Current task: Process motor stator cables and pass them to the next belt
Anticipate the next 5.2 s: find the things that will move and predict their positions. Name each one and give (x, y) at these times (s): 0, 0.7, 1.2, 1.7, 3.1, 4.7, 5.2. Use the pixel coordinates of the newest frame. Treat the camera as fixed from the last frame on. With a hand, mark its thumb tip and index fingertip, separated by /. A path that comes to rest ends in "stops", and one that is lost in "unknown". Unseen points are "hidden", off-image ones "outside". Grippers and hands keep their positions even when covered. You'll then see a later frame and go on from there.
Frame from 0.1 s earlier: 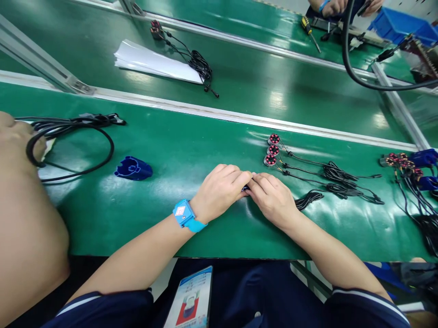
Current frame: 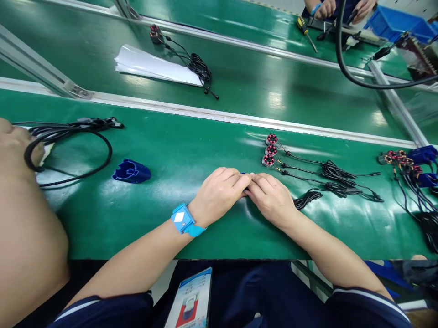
pair of red stators with black cables: (155, 35) (155, 35) (155, 35) (155, 35) (155, 35) hidden (307, 76)
left hand: (249, 188)/(247, 184) (249, 187)/(250, 186) (248, 194)/(253, 186) (245, 192)/(250, 186) (243, 192)/(238, 172) (234, 162)/(225, 144) (240, 157)/(230, 151)
right hand: (247, 191)/(244, 180) (250, 190)/(248, 183) (254, 189)/(253, 177) (251, 189)/(254, 179) (247, 189)/(246, 177) unknown

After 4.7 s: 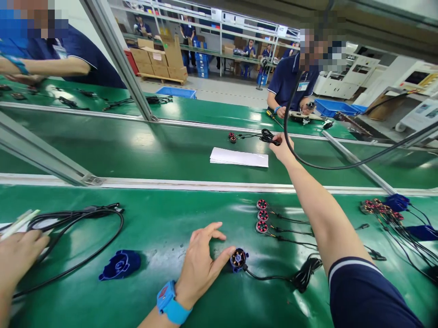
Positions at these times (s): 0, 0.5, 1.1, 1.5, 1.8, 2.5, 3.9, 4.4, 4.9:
blue plastic housing: (120, 265) (120, 265) (120, 265) (120, 265) (120, 265) (120, 265) (131, 265) (239, 261) (244, 270)
red stator with black cable: (261, 227) (261, 227) (261, 227) (261, 227) (261, 227) (261, 227) (260, 229) (257, 251) (247, 264)
pair of red stators with black cables: hidden (280, 155) (323, 173) (327, 174) (316, 177) (228, 198) (222, 203) stops
left hand: (230, 245)/(220, 225) (235, 234)/(226, 226) (309, 183)/(306, 173) (315, 180)/(313, 175) (306, 181)/(303, 177) (229, 209)/(224, 208) (136, 271)/(135, 244) (244, 277)/(248, 243) (252, 283)/(252, 240)

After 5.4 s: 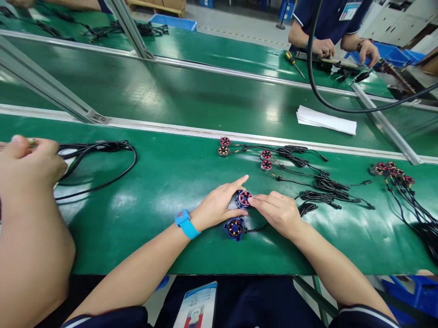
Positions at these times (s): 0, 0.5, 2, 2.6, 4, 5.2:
left hand: (248, 215)/(250, 178) (248, 214)/(245, 189) (247, 216)/(244, 191) (248, 215)/(248, 206) (246, 204)/(239, 197) (244, 204)/(239, 197)
right hand: (256, 205)/(249, 201) (263, 205)/(259, 193) (259, 205)/(254, 192) (261, 198)/(257, 191) (253, 207)/(249, 205) (254, 204)/(249, 200)

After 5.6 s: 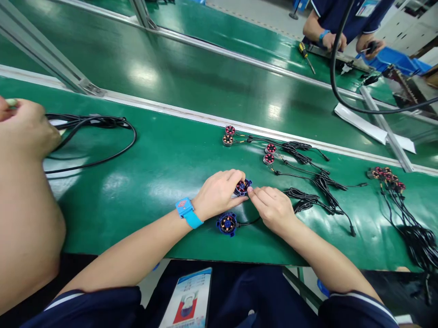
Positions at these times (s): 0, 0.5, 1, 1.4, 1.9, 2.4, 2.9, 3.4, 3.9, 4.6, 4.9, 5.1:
blue housing with wired stator: (228, 223) (228, 223) (228, 223) (228, 223) (228, 223) (228, 223) (228, 223) (228, 223) (240, 217) (243, 206) (245, 204) (247, 201)
blue plastic housing: (242, 187) (241, 189) (247, 185) (250, 185) (250, 185) (242, 187) (237, 208) (248, 211) (245, 196) (246, 185) stops
red stator with black cable: (242, 187) (241, 189) hidden hidden hidden (242, 187) (238, 207) (248, 210) (248, 199) (248, 186) (250, 185) (253, 183)
left hand: (246, 196)/(243, 184) (245, 198)/(241, 182) (246, 197)/(250, 193) (243, 196)/(254, 191) (246, 196)/(252, 189) (247, 199)/(241, 179) (244, 196)/(245, 167) (243, 238)/(255, 196) (241, 223)/(259, 210) (240, 210)/(255, 195) (236, 204)/(254, 192) unknown
right hand: (255, 198)/(249, 193) (249, 196)/(247, 187) (249, 196)/(248, 187) (251, 195)/(252, 186) (250, 195)/(253, 185) (249, 195)/(247, 183) (249, 221)/(243, 193) (298, 222)/(300, 205) (309, 222)/(315, 210) (305, 222)/(312, 197) (297, 221)/(310, 208) (301, 217)/(315, 206)

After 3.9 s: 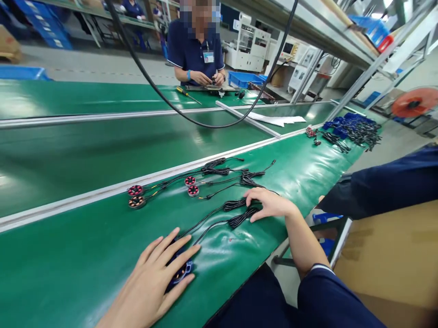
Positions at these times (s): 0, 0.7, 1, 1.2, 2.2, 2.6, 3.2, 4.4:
blue housing with wired stator: (181, 272) (175, 260) (177, 256) (182, 249) (258, 204) (287, 170) hidden (290, 152)
blue plastic housing: (177, 246) (170, 236) (174, 233) (177, 229) (249, 193) (278, 164) hidden (285, 147)
red stator with black cable: (173, 251) (171, 236) (175, 232) (179, 228) (255, 188) (283, 158) hidden hidden
red stator with black cable: (193, 191) (193, 191) (193, 191) (193, 191) (257, 182) (292, 159) hidden hidden
red stator with black cable: (190, 181) (190, 181) (190, 181) (190, 181) (252, 177) hidden hidden hidden
pair of red stators with black cables: (136, 197) (136, 197) (136, 197) (136, 197) hidden hidden (135, 196) (186, 216)
left hand: (191, 275)/(200, 246) (183, 263)/(189, 235) (178, 259)/(186, 234) unknown
right hand: (249, 218)/(249, 205) (248, 220)/(243, 195) (244, 223)/(248, 205) (246, 217)/(251, 199) (293, 184)/(295, 176) (309, 161)/(312, 158) unknown

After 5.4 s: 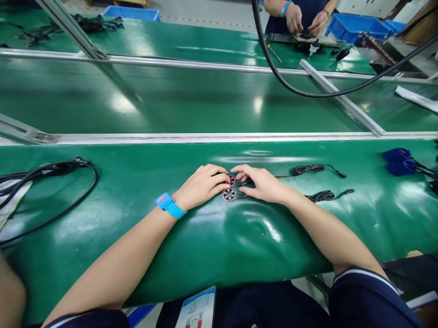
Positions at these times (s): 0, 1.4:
left hand: (230, 185)/(230, 182) (230, 200)/(229, 194)
right hand: (243, 189)/(233, 172) (252, 185)/(251, 179)

